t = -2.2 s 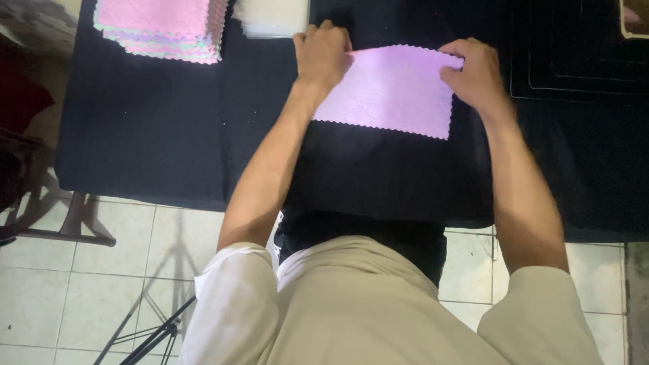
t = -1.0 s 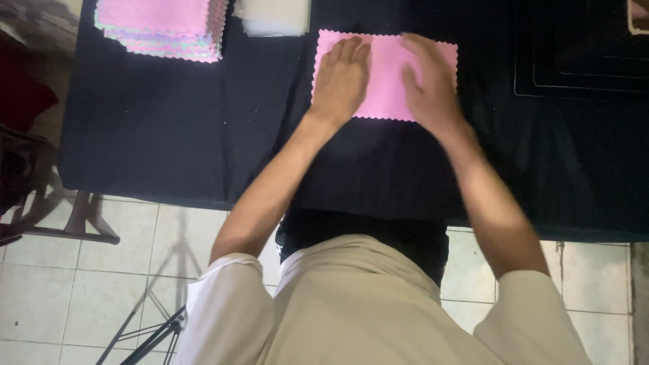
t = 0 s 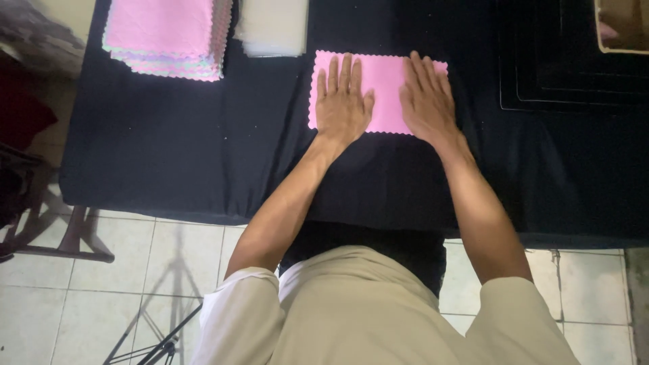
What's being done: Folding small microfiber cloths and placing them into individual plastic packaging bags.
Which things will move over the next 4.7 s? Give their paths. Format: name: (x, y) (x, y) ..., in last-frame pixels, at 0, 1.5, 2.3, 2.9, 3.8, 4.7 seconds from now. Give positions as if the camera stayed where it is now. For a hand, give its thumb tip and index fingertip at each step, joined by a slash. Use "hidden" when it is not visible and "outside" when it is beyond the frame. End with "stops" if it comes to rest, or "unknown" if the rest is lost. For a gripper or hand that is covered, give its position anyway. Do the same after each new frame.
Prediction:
pink and purple microfiber cloth: (380, 92) (382, 93) (380, 94) (367, 96) (367, 95) (360, 94)
left hand: (372, 90)/(357, 59) (381, 85)/(368, 56) (358, 83)/(342, 53) (397, 73)/(383, 45) (374, 71)/(377, 50) (383, 77)/(390, 73)
right hand: (406, 86)/(409, 58) (430, 88)/(437, 60) (437, 94)/(435, 82) (395, 105)/(406, 72) (375, 125)/(379, 125) (379, 121)/(381, 125)

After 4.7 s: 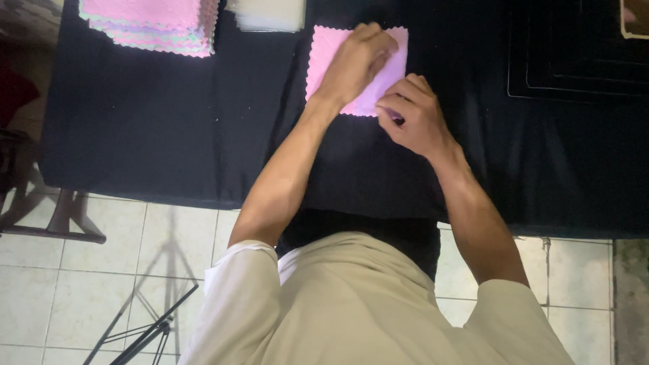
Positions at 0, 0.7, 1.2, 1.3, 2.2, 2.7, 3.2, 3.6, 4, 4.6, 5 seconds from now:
pink and purple microfiber cloth: (360, 74) (363, 74) (358, 72) (358, 73) (360, 78) (360, 80) (361, 75) (368, 79) (373, 68) (384, 77) (386, 79)
left hand: (385, 56)/(392, 51) (387, 48)/(403, 33) (409, 134)/(402, 93) (408, 138)/(402, 96) (395, 7)/(405, 15) (422, 24)/(413, 54) (382, 22)/(376, 36) (321, 28)/(328, 28) (355, 18)/(365, 2) (394, 33)/(407, 29) (394, 39)/(416, 24)
right hand: (379, 104)/(381, 109) (413, 76)/(406, 87) (393, 75)/(377, 52) (392, 71)/(373, 52) (388, 76)/(374, 45) (377, 132)/(364, 95) (361, 118)/(350, 111) (310, 102)/(317, 91) (361, 94)/(359, 81) (402, 110)/(394, 107) (406, 110)/(397, 106)

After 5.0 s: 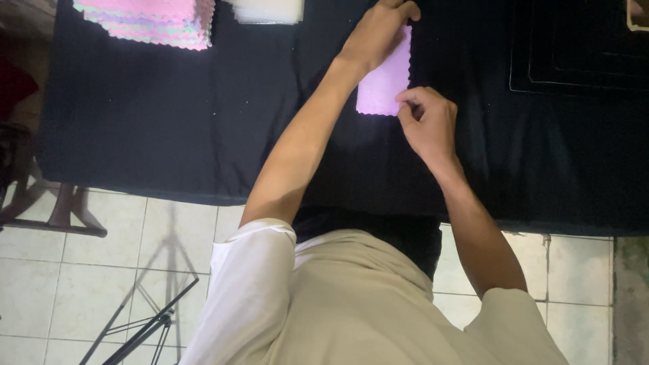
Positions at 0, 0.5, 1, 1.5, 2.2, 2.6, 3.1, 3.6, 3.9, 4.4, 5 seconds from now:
pink and purple microfiber cloth: (385, 73) (385, 78) (382, 67) (379, 69) (381, 72) (383, 74) (384, 77) (386, 71) (385, 71) (383, 85) (380, 95)
left hand: (393, 31)/(416, 17) (403, 46)/(407, 31) (407, 130)/(396, 92) (408, 133)/(400, 87) outside/(392, 14) (403, 16)/(391, 47) (396, 28)/(395, 37) (369, 35)/(373, 2) (379, 35)/(375, 2) (369, 64)/(375, 61) (353, 81)/(370, 97)
right hand: (405, 104)/(396, 101) (411, 97)/(405, 92) (379, 76)/(355, 60) (384, 45)/(360, 23) (378, 80)/(359, 51) (369, 124)/(353, 87) (388, 140)/(361, 120) (408, 47)/(418, 26) (400, 47)/(403, 40) (407, 70)/(407, 62) (406, 103)/(391, 103)

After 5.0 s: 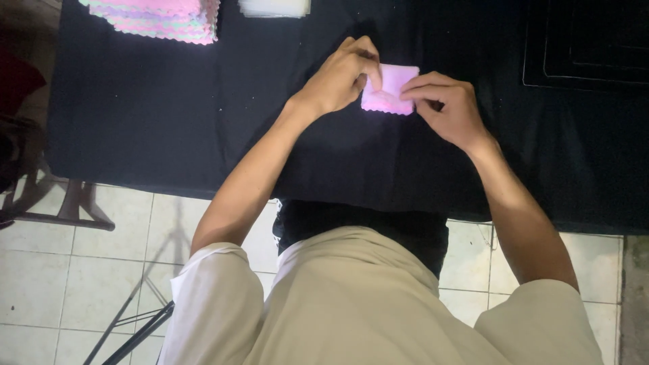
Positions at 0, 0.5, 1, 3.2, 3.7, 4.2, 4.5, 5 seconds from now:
clear plastic packaging bag: hidden hidden hidden hidden hidden outside (396, 7) (381, 21)
left hand: (361, 76)/(378, 92) (376, 92)/(381, 58) (381, 92)/(378, 59) unknown
right hand: (416, 97)/(401, 98) (379, 103)/(381, 63) (404, 102)/(407, 63) (412, 104)/(410, 69) (421, 100)/(414, 67) outside outside (400, 5)/(386, 4)

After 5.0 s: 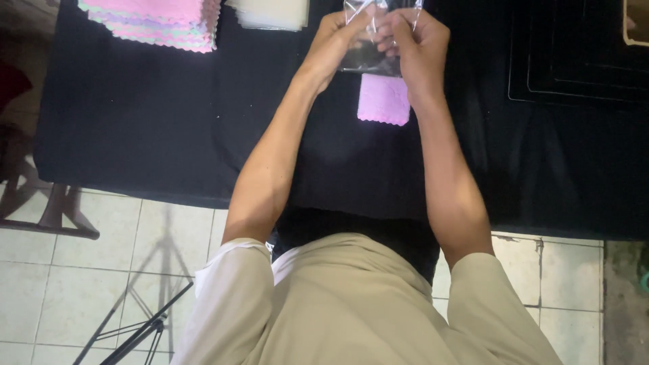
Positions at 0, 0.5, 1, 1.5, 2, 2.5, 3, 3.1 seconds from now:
clear plastic packaging bag: (377, 34) (372, 24) (391, 22) (390, 25) (379, 26) (381, 20) (341, 32) (341, 29)
left hand: (370, 10)/(377, 19) (372, 13)/(372, 17) (377, 16)/(380, 27) (378, 19)/(377, 12) (383, 22)/(377, 17) outside outside outside
right hand: (396, 20)/(382, 19) (394, 26)/(404, 10) (406, 21)/(410, 14) (396, 28)/(402, 24) (406, 45)/(409, 47) (375, 56)/(381, 50) (347, 80)/(337, 40) (348, 80)/(344, 28)

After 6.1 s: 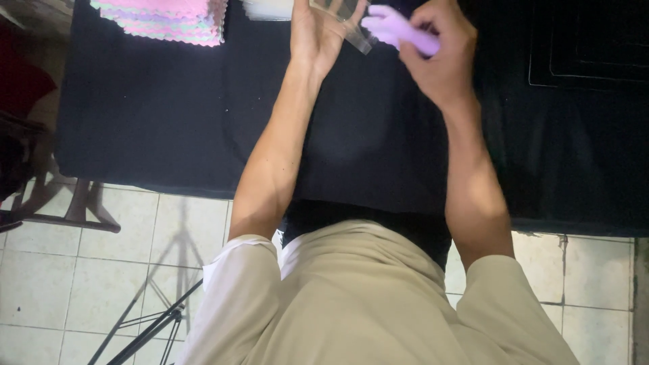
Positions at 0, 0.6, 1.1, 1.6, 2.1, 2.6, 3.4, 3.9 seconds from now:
pink and purple microfiber cloth: (400, 30) (386, 27) (367, 32) (339, 30) (345, 22) (356, 20) (359, 15) (362, 15)
clear plastic packaging bag: hidden (345, 17) (346, 20) (326, 19) (345, 17) (362, 15) stops
right hand: (408, 32)/(415, 30) (402, 31)/(397, 41) (373, 35)/(375, 37) (342, 77)/(343, 23) (347, 66)/(346, 14) (358, 58)/(352, 6) (365, 51)/outside (364, 52)/outside

